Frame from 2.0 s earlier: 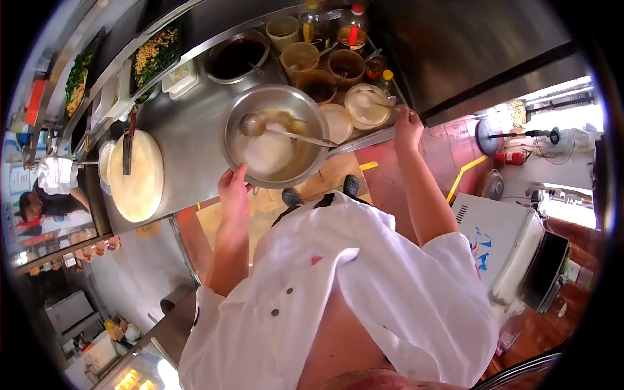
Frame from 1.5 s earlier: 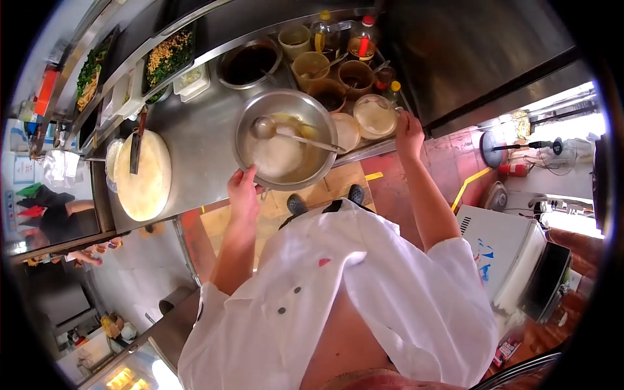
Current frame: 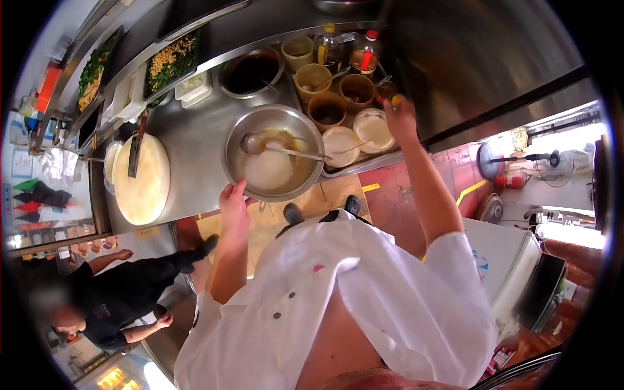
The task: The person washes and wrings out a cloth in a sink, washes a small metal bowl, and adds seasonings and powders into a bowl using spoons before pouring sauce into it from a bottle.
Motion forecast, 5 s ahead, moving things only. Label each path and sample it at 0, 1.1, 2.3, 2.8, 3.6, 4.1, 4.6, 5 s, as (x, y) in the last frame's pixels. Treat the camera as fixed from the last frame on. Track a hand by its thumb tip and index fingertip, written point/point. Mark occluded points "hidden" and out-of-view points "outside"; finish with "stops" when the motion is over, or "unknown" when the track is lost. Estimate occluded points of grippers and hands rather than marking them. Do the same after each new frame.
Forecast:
large steel mixing bowl: (274, 153) (270, 146) (269, 151) (275, 141) (272, 146) (259, 151) (245, 159) (242, 157)
large steel ladle: (278, 150) (276, 142) (275, 147) (281, 140) (280, 143) (267, 147) (252, 153) (248, 151)
small thin seasoning spoon: (353, 147) (353, 147) (353, 147) (353, 147) (353, 147) (353, 147) (353, 147) (339, 153)
small long-handled oil ladle: (359, 97) (358, 93) (359, 82) (299, 76) (277, 143) (359, 92) (356, 98) (356, 98)
left hand: (243, 180)/(246, 179) (241, 179)/(242, 179) (242, 182)/(243, 181) (243, 171)/(247, 169) (242, 182)/(243, 183) (232, 188)/(232, 186) (218, 196)/(223, 197) (221, 193)/(220, 194)
right hand: (384, 103)/(398, 95) (353, 80)/(356, 80) (390, 81)/(385, 82) (353, 136)/(342, 126) (309, 172)/(302, 157) (375, 98)/(374, 92) (376, 130)/(373, 127) (344, 151)/(343, 153)

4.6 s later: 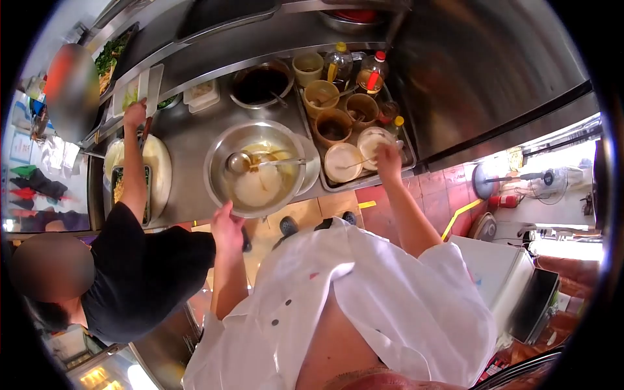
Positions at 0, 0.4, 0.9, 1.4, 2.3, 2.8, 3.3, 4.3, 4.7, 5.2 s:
large steel mixing bowl: (254, 168) (251, 166) (229, 176) (223, 193) (265, 355) outside outside outside outside outside
large steel ladle: (261, 163) (258, 160) (236, 169) (232, 184) (262, 348) outside outside outside hidden hidden
left hand: (225, 202)/(230, 203) (228, 200)/(226, 200) (219, 202)/(222, 202) (217, 219)/(221, 217) (291, 369)/(290, 366) outside outside outside outside outside
right hand: (379, 147)/(377, 145) (349, 166)/(347, 168) (348, 197)/(348, 199) (331, 204)/(331, 205) (294, 275)/(297, 273) (283, 290)/(289, 290) (189, 344)/(190, 340) (187, 369)/(188, 367) (203, 354)/(202, 353) (204, 348)/(203, 347)

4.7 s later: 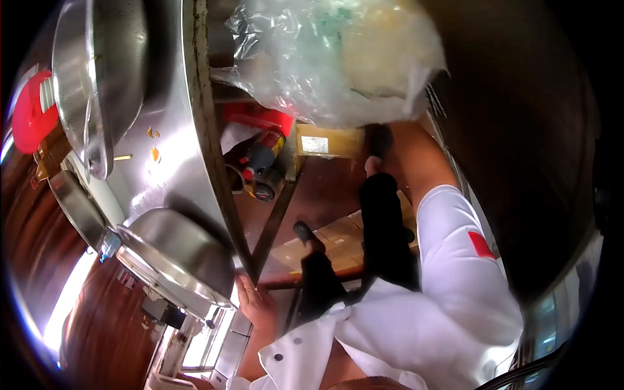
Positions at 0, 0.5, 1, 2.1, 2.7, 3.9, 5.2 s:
dark sauce bottle with red handle: hidden hidden hidden outside (197, 384) outside (167, 330)
left hand: (258, 286)/(243, 274) (255, 283)/(240, 273) (254, 286)/(238, 272) (273, 372)/(259, 374) (204, 379)/(200, 373) (192, 385)/(186, 379) (169, 337)/(160, 321)
right hand: (383, 83)/(385, 77) (387, 84)/(391, 79) (392, 96)/(398, 93) outside outside outside (382, 280)/(381, 280)

